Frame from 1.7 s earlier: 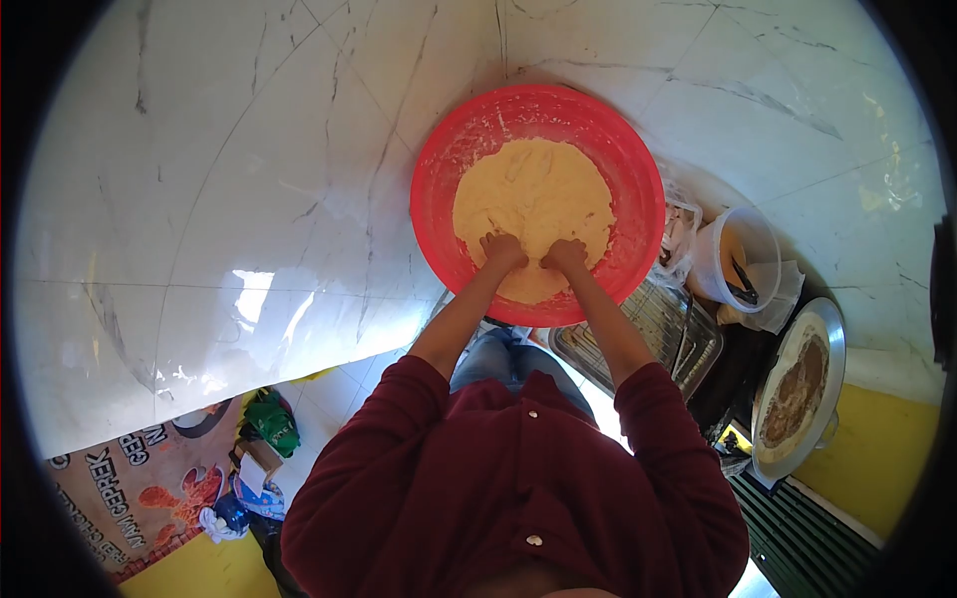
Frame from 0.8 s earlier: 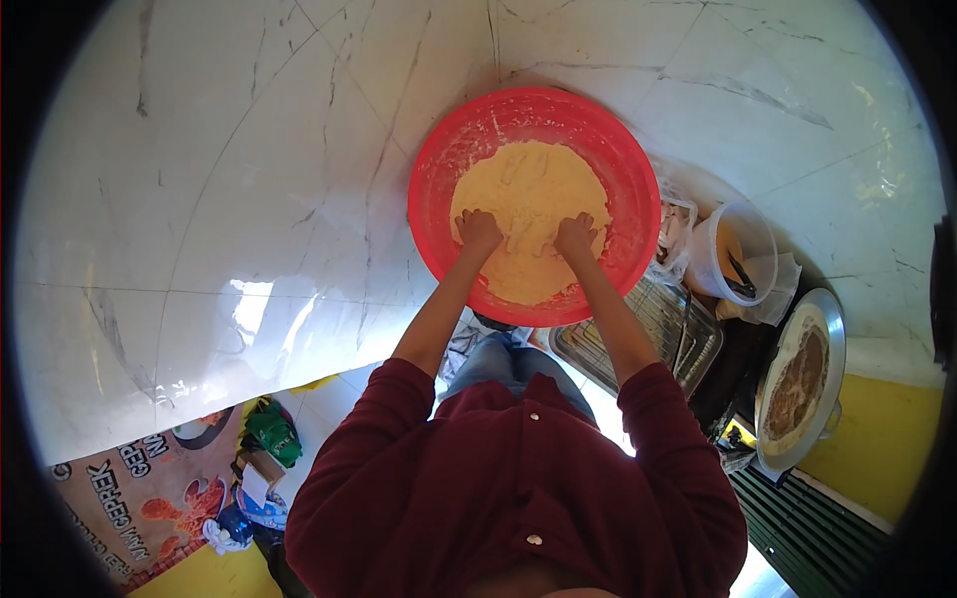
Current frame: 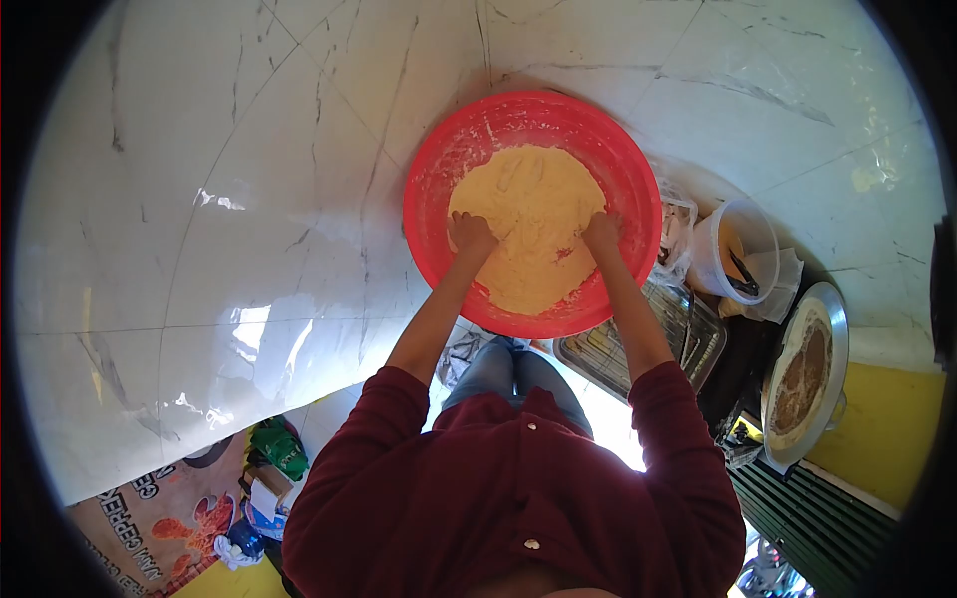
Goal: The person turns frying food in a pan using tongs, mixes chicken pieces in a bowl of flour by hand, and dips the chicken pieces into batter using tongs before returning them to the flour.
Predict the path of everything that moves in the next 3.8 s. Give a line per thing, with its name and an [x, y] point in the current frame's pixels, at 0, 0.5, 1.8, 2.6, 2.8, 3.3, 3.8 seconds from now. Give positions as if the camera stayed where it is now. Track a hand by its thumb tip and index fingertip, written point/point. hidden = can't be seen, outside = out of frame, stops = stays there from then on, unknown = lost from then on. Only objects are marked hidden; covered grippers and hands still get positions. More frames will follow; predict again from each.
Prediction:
left hand: [495, 239]/[480, 226] [477, 218]/[473, 215] [524, 229]/[504, 216] [507, 245]/[491, 230] [509, 250]/[495, 234] [522, 247]/[501, 238] [521, 241]/[513, 229]
right hand: [586, 228]/[601, 218] [579, 224]/[585, 218] [562, 232]/[567, 227] [539, 238]/[551, 231] [525, 248]/[546, 238] [565, 252]/[579, 244] [572, 240]/[582, 241]

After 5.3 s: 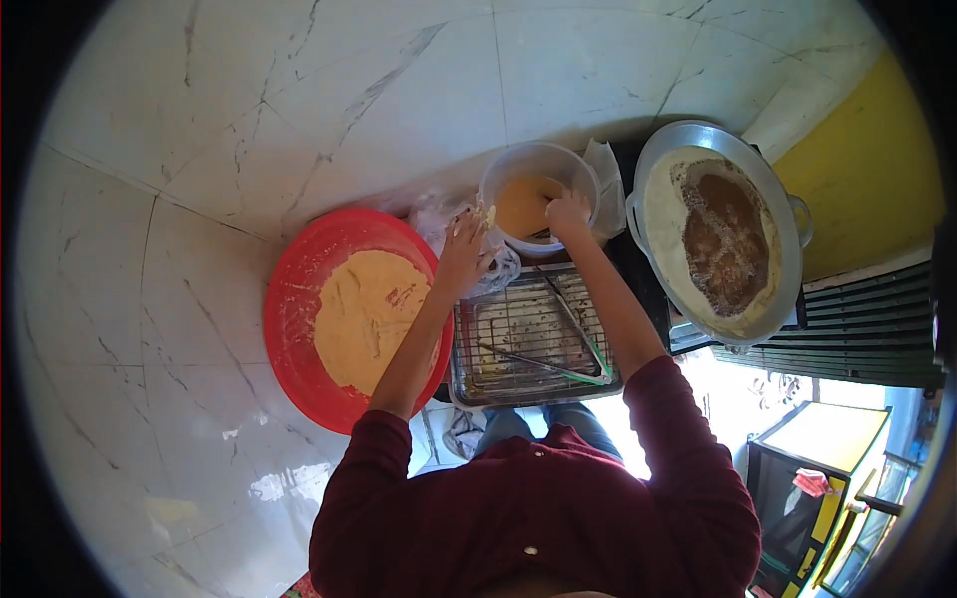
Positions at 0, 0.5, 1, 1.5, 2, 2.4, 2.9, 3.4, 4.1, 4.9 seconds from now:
black tongs: [550, 218] [538, 208] [513, 230] [408, 320] [396, 346] [381, 339] [406, 328] [409, 331] [406, 331] [409, 338]
left hand: [499, 248]/[487, 218] [497, 247]/[485, 217] [492, 261]/[494, 245] [388, 326]/[399, 309] [350, 378]/[359, 380] [350, 378]/[346, 382] [351, 365]/[339, 359] [349, 366]/[342, 362] stops
right hand: [554, 218]/[554, 209] [548, 232]/[561, 217] [524, 264]/[534, 253] [425, 351]/[429, 335] [397, 358]/[406, 358] [384, 357]/[401, 341] [415, 343]/[422, 323] [420, 343]/[422, 328] [416, 347]/[424, 332] [420, 354]/[422, 337]

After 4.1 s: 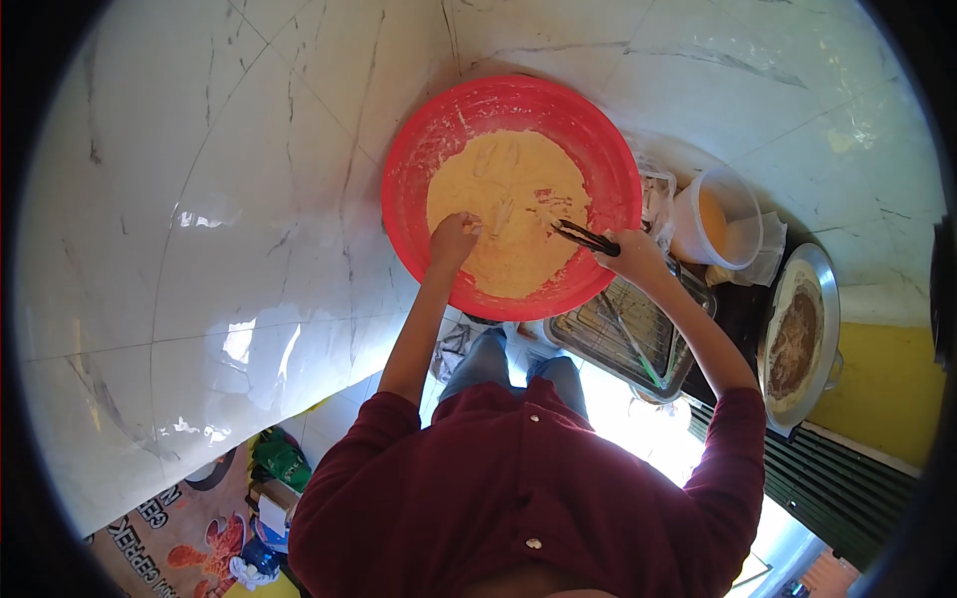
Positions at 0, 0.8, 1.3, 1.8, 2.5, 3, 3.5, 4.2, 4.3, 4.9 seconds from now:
black tongs: [586, 238] [585, 246] [600, 246] [586, 247] [610, 251] [618, 260] [628, 266] [614, 251] [605, 252] [595, 253]
flour-coated chicken piece: [544, 223] [547, 232] [547, 232] [552, 234] [558, 224] [567, 219] [576, 216] [580, 235] [575, 245] [569, 242]
right hand: [601, 260]/[612, 252] [599, 268]/[608, 255] [610, 267]/[621, 255] [596, 263]/[605, 250] [624, 272]/[634, 270] [639, 280]/[635, 280] [647, 287]/[639, 285] [621, 269]/[635, 264] [614, 267]/[625, 258] [606, 271]/[615, 258]

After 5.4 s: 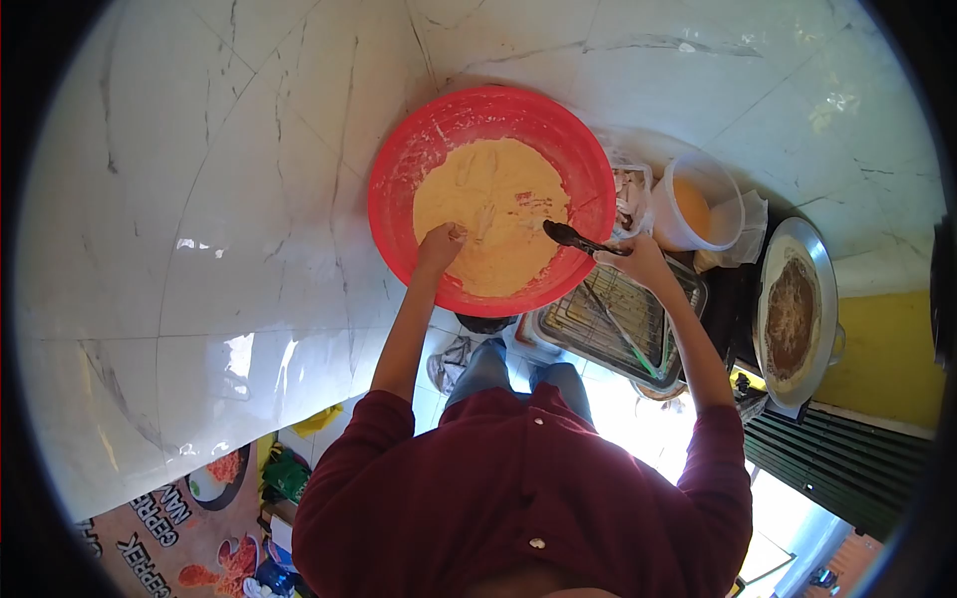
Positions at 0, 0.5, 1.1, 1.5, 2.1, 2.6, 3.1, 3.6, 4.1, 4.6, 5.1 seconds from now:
black tongs: [582, 242] [697, 254] [716, 204] [706, 208] [724, 238] [722, 246] [722, 251] [721, 256] [656, 231] [549, 235] [495, 241]
flour-coated chicken piece: [534, 224] [640, 178] [687, 194] [689, 192] [691, 188] [691, 191] [692, 194] [692, 196] [592, 164] [514, 224] [518, 229]
left hand: [464, 237]/[461, 231] [506, 227]/[501, 216] [658, 211]/[657, 188] [657, 212]/[654, 190] [652, 214]/[650, 191] [646, 216]/[644, 194] [644, 217]/[641, 196] [648, 212]/[647, 195] [487, 228]/[482, 210] [447, 246]/[440, 231] [444, 245]/[437, 231]
right hand: [601, 259]/[609, 253] [712, 276]/[702, 290] [716, 215]/[723, 215] [708, 211]/[716, 226] [729, 257]/[720, 260] [723, 266]/[718, 266] unknown

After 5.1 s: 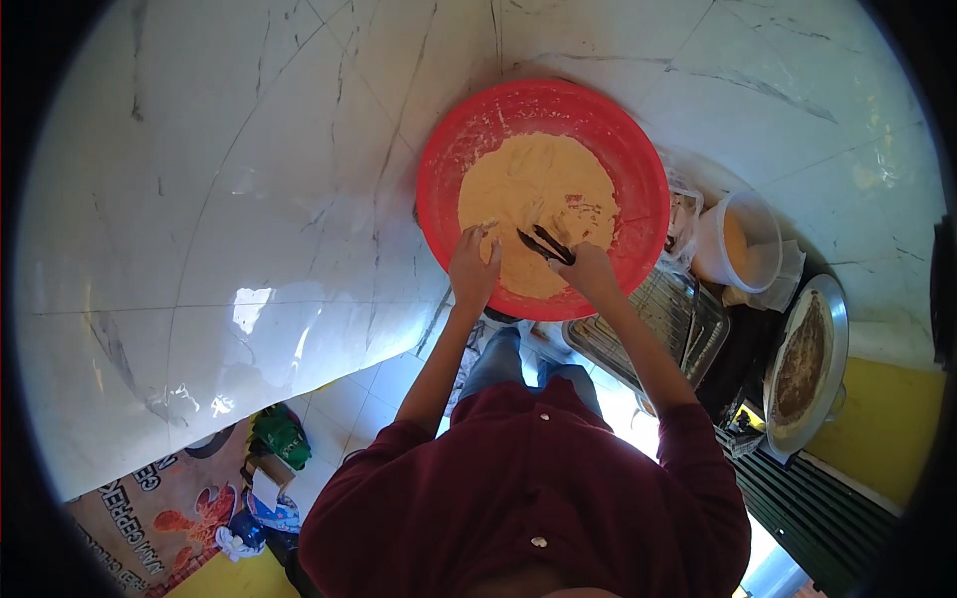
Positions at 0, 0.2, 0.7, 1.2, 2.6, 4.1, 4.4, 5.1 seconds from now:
black tongs: [547, 245] [540, 242] [571, 244] [568, 243] [642, 280] [743, 255] [760, 261] [759, 299]
flour-coated chicken piece: [529, 215] [529, 215] [542, 212] [543, 211] [585, 216] hidden hidden [745, 235]
right hand: [552, 264]/[573, 263] [543, 260]/[563, 257] [574, 262]/[588, 262] [573, 263]/[586, 261] [662, 296]/[657, 313] [746, 256]/[749, 272] [764, 274]/[755, 287] [761, 320]/[750, 318]

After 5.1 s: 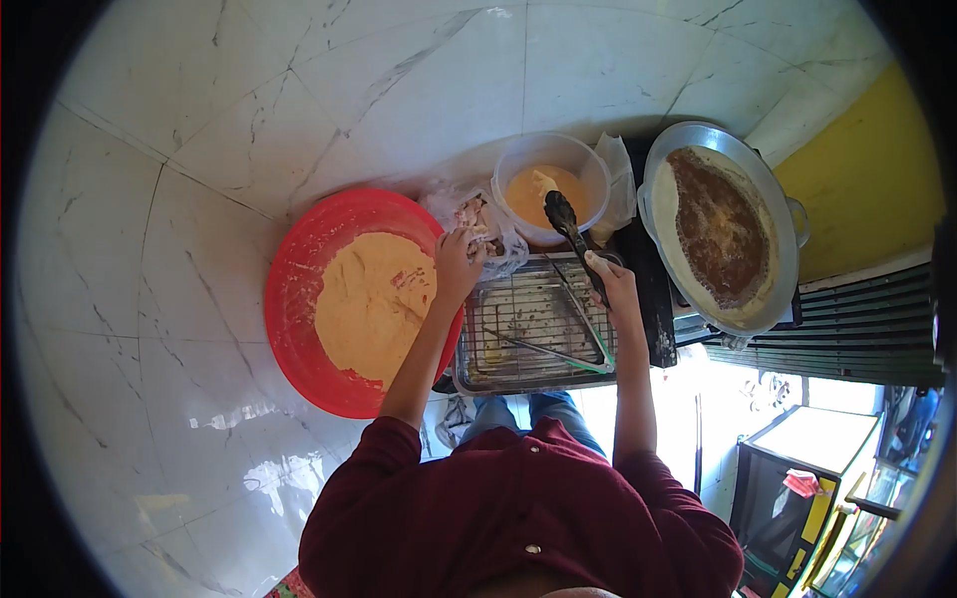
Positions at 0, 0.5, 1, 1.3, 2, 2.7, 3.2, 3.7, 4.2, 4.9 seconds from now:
black tongs: [576, 239] [579, 238] [579, 240] [577, 243] [574, 250] [549, 200] [556, 219] [550, 206] [547, 195] [569, 219]
flour-coated chicken piece: [543, 182] [552, 178] [556, 176] [554, 181] hidden hidden hidden hidden [529, 206] [535, 205]
left hand: [480, 247]/[471, 231] [479, 246]/[472, 229] [479, 247]/[470, 230] [479, 247]/[472, 233] [476, 245]/[471, 231] [437, 283]/[436, 268] [470, 233]/[464, 222] [473, 237]/[467, 226] stops
right hand: [592, 256]/[584, 262] [594, 258]/[587, 259] [593, 260]/[584, 263] [592, 262]/[584, 271] [588, 271]/[580, 271] [555, 214]/[581, 224] [548, 224]/[559, 209] [555, 208]/[568, 205] [554, 199]/[570, 207] [576, 231]/[574, 240]

